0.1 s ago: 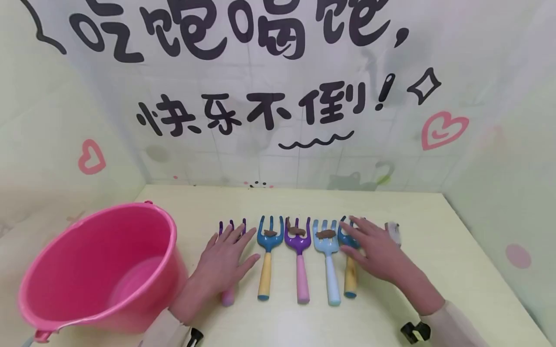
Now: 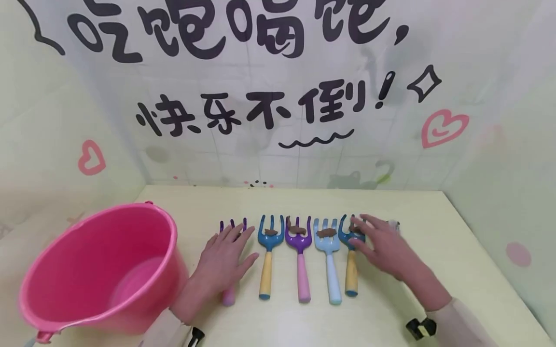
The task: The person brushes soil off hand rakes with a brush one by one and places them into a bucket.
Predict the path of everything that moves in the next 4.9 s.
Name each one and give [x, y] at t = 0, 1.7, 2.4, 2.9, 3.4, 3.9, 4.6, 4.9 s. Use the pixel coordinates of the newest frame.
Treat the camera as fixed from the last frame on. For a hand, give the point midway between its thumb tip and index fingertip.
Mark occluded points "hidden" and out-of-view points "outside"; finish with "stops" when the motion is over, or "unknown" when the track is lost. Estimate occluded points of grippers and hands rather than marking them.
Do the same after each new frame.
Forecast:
small pink scrub brush: [394, 229] [383, 224] [364, 215] [354, 223] [348, 220] [337, 222] [274, 217] [259, 221]
purple hand rake with pink handle: [230, 260] [230, 260] [230, 260] [226, 261] [230, 251] [234, 245] [244, 246] [246, 246]
brown soil clump: hidden [232, 235] [232, 235] [230, 236] [233, 225] [236, 218] [246, 219] hidden
left hand: [247, 241] [230, 247] [221, 258] [219, 261] [225, 254] [232, 245] [242, 246] [245, 246]
right hand: [343, 230] [382, 236] [364, 227] [354, 236] [348, 232] [338, 235] [276, 224] [262, 226]

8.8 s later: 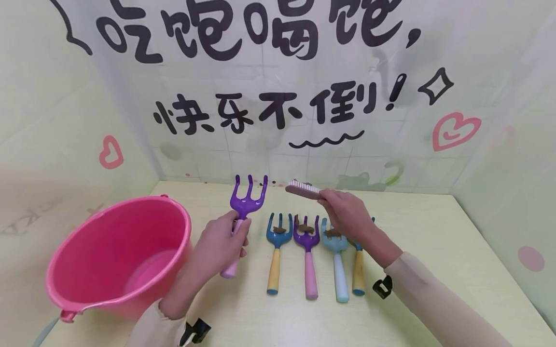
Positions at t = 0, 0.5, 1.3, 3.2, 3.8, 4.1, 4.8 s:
small pink scrub brush: [311, 193] [314, 193] [319, 195] [313, 207] stops
purple hand rake with pink handle: [240, 222] [213, 215] [143, 218] [103, 251] [117, 274] [125, 272] [109, 271]
left hand: [242, 225] [217, 221] [152, 224] [109, 253] [117, 265] [109, 262] [110, 231]
right hand: [311, 201] [314, 202] [318, 204] [313, 216] stops

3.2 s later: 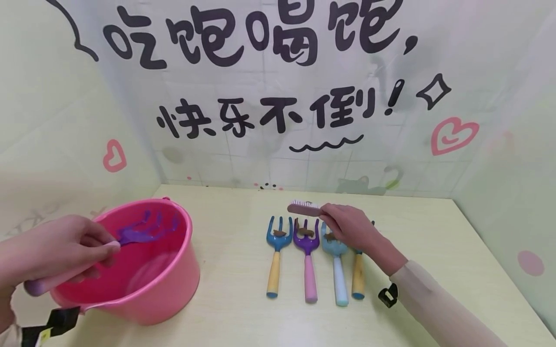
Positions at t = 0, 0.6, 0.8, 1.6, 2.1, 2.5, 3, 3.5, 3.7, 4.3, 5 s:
purple hand rake with pink handle: [108, 249] [121, 271] [129, 270] [114, 269] stops
left hand: [112, 253] [119, 265] [112, 262] [113, 232] [174, 219] [208, 217] [252, 237] [265, 255] [266, 262] [269, 265] [274, 264]

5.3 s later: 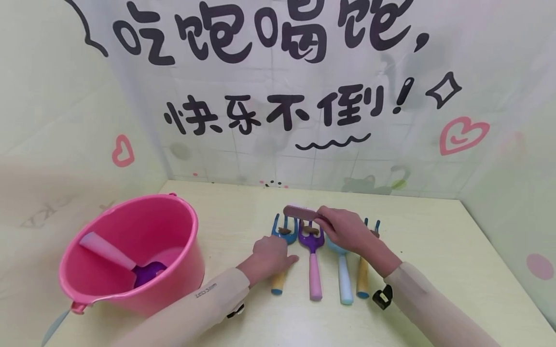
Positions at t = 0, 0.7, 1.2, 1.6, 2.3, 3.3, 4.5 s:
small pink scrub brush: [308, 215] [309, 216] [311, 218] [310, 218] [308, 211] [290, 223] [293, 209]
blue hand rake with yellow handle: [281, 253] [280, 252] [279, 249] [277, 244] [273, 241] [275, 241] [277, 245]
brown soil clump: [284, 230] [283, 231] [283, 230] [282, 222] [277, 217] hidden [285, 201]
left hand: [281, 261] [275, 258] [275, 257] [272, 251] [270, 245] [274, 241] [277, 243]
right hand: [309, 222] [310, 224] [311, 225] [310, 226] [306, 220] [286, 228] [291, 217]

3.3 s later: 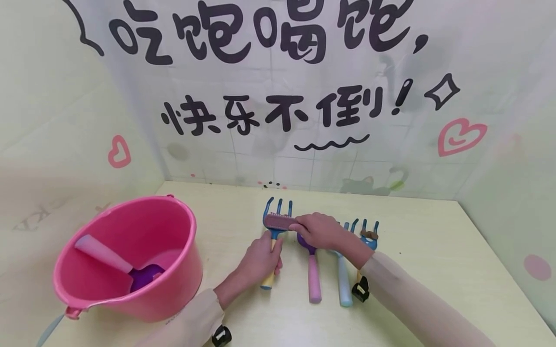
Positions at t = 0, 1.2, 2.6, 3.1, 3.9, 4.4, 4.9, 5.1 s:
small pink scrub brush: [288, 224] [291, 210] [303, 199] [316, 196] [318, 198] [317, 200] stops
blue hand rake with yellow handle: [274, 242] [276, 246] [280, 242] [277, 242] [240, 238] [194, 223] [151, 204] [140, 204]
brown soil clump: hidden [284, 202] [296, 189] [310, 184] [312, 186] [311, 190] stops
left hand: [273, 242] [276, 244] [281, 242] [278, 241] [243, 243] [200, 234] [156, 215] [147, 215]
right hand: [285, 229] [290, 218] [306, 209] [315, 205] [317, 206] [316, 209] stops

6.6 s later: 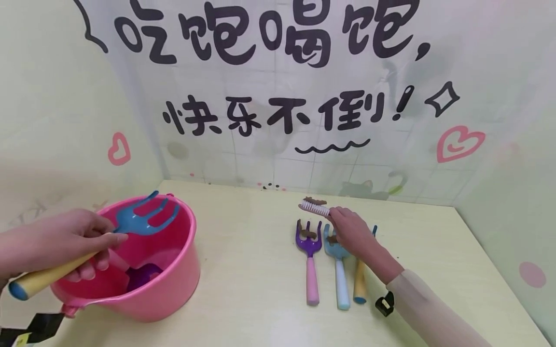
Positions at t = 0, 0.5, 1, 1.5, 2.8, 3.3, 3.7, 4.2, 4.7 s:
blue hand rake with yellow handle: [105, 238] [117, 241] [123, 253] [131, 264] stops
left hand: [115, 248] [125, 247] [122, 255] [123, 261] [111, 238] [163, 221] [215, 238] [268, 245] [300, 270]

